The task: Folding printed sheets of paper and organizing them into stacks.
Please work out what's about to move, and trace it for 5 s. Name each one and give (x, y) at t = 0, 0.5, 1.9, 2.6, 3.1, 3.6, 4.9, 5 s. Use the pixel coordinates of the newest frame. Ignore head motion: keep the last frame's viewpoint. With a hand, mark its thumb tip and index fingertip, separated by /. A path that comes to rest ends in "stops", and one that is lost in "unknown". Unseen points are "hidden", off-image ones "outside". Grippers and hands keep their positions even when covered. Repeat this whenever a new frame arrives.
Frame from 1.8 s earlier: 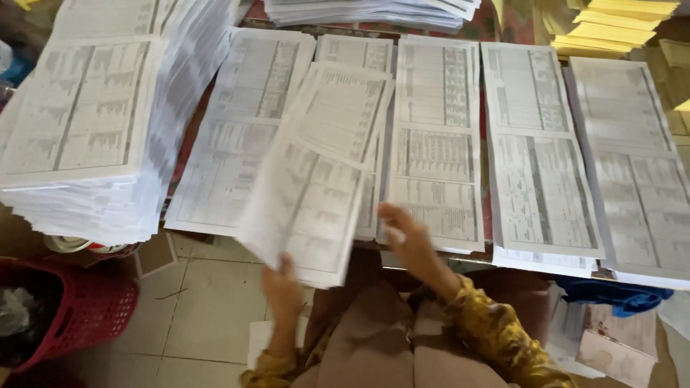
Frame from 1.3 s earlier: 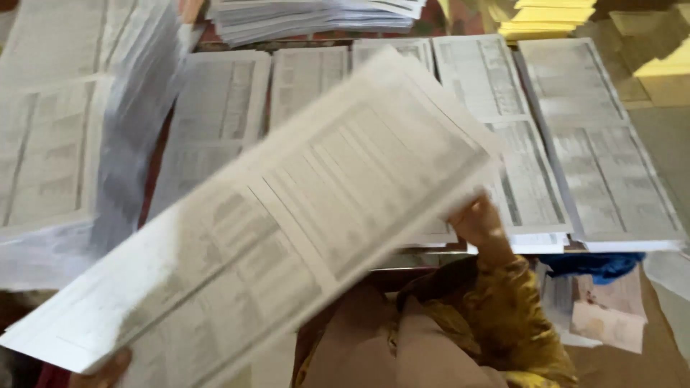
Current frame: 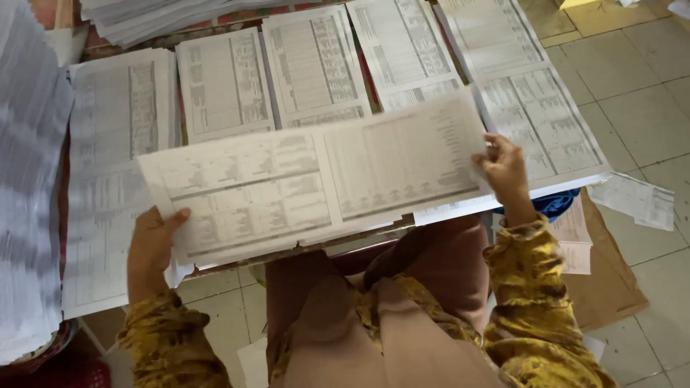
set of long printed sheets: (321, 176) (325, 196) (297, 171) outside outside hidden hidden hidden
set of long printed sheets: (511, 73) (511, 73) (511, 73) (511, 73) (511, 73) (511, 73) (437, 90) (436, 84)
left hand: (194, 209)/(189, 205) (214, 222)/(200, 218) (128, 277)/(121, 262) outside outside (138, 275)/(125, 265) (378, 207)/(369, 175) (350, 226)/(334, 191)
right hand: (470, 158)/(477, 139) (449, 171)/(456, 156) (478, 145)/(471, 115) (445, 165)/(441, 163) (447, 162)/(442, 159) (511, 155)/(507, 142) (517, 142)/(506, 109) (498, 128)/(489, 106)

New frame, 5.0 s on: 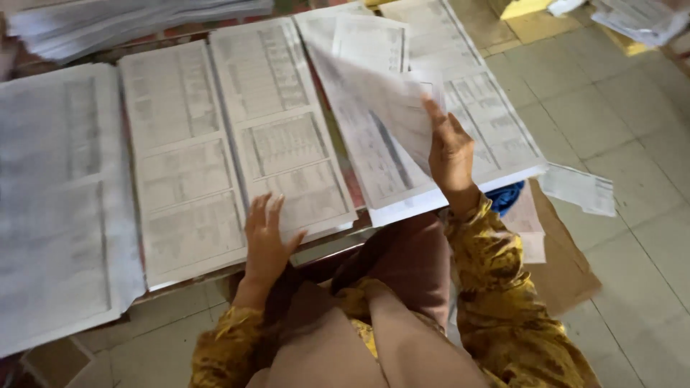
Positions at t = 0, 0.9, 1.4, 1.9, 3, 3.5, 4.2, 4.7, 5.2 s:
set of long printed sheets: (377, 92) (271, 96) (208, 161) (230, 152) (192, 187) (192, 199) (161, 264) (257, 199) (271, 179)
left hand: (304, 233)/(285, 200) (194, 290)/(181, 271) (147, 295)/(97, 271) (20, 318)/(29, 327) (168, 330)/(175, 317) (184, 307)/(170, 302) outside (71, 297)/(61, 284) (122, 247)/(116, 235)
right hand: (432, 130)/(422, 109) (280, 156)/(237, 142) (205, 235)/(203, 234) (252, 164)/(257, 159) (202, 288)/(157, 292) (186, 299)/(158, 268) (330, 147)/(297, 168) (409, 142)/(405, 131) (411, 164)/(410, 158)

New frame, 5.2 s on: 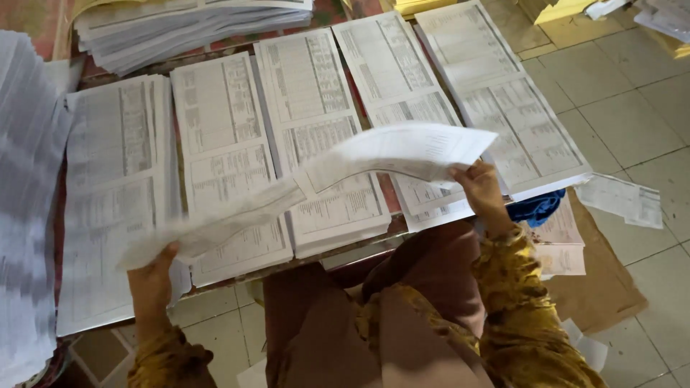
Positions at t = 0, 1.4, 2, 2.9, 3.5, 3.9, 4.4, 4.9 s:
set of long printed sheets: (307, 183) (312, 176) (342, 198) (284, 188) outside outside outside outside
left hand: (177, 244)/(171, 233) (150, 235)/(148, 221) (177, 248)/(187, 237) (112, 315)/(124, 292) outside outside outside (283, 214)/(285, 199)
right hand: (450, 170)/(449, 164) (468, 157)/(478, 135) (472, 177)/(469, 182) (449, 138)/(436, 123) (432, 167)/(428, 166) (432, 165)/(428, 164) (431, 169)/(426, 167) (535, 184)/(536, 149)

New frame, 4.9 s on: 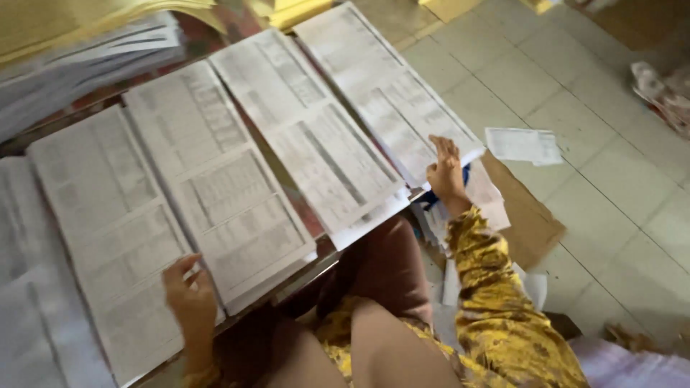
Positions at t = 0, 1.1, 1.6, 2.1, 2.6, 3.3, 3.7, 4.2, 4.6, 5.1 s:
set of long printed sheets: (379, 86) (308, 117) (241, 151) (215, 151) (151, 222) (172, 200) (130, 172) (113, 278) (130, 281) (125, 274)
left hand: (201, 273)/(198, 257) (324, 229)/(307, 202) (257, 281)/(256, 275) (201, 340)/(138, 322) (148, 347)/(130, 337) outside (152, 351)/(159, 314) outside outside/(161, 386) outside/(133, 378)
right hand: (439, 167)/(430, 135) (381, 177)/(377, 162) (268, 267)/(260, 265) (244, 168)/(221, 148) (185, 334)/(183, 332) (224, 199)/(225, 178) (104, 190)/(89, 191) outside outside outside

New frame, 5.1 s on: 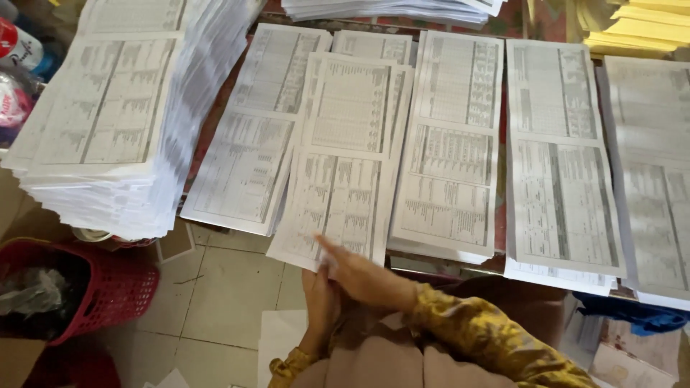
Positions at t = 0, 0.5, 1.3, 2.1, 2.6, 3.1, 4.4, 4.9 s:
set of long printed sheets: (343, 160) (324, 169) (462, 181) (451, 200) (434, 209) (457, 183) (348, 131) (84, 43)
left hand: (326, 255)/(316, 232) (236, 280)/(229, 253) (274, 190)/(273, 202) (312, 171)/(306, 162) (325, 186)/(314, 181) (287, 168)/(283, 185) (166, 262)/(178, 216) (62, 157)/(55, 161)
right hand: (330, 267)/(314, 234) (451, 204)/(443, 199) (648, 232)/(645, 217) (580, 237)/(603, 219) (563, 234)/(569, 224) (632, 234)/(647, 218) (585, 190)/(567, 185) (557, 225)/(550, 221)

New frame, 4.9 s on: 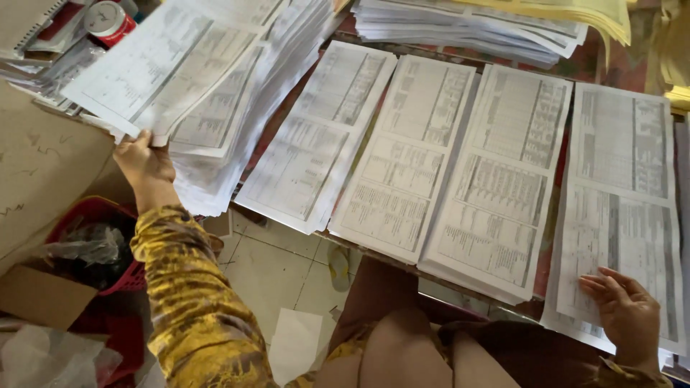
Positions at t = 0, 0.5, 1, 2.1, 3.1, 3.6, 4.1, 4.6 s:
set of long printed sheets: (199, 38) (229, 47) hidden hidden hidden (201, 66) stops
set of long printed sheets: outside outside outside (659, 219) (516, 181) (481, 133) (426, 157) (451, 159)
left hand: (152, 129)/(147, 131) (157, 128)/(159, 140) (306, 177)/(303, 162) (552, 308)/(571, 268) (451, 265)/(457, 244) (354, 253)/(363, 240) (307, 245)/(295, 200) (273, 190)/(267, 183)
right hand: (606, 279)/(598, 273) (597, 279)/(598, 274) outside outside/(671, 307) (491, 278)/(488, 271) (442, 222)/(425, 211) (430, 205)/(430, 209) (514, 191)/(532, 175)

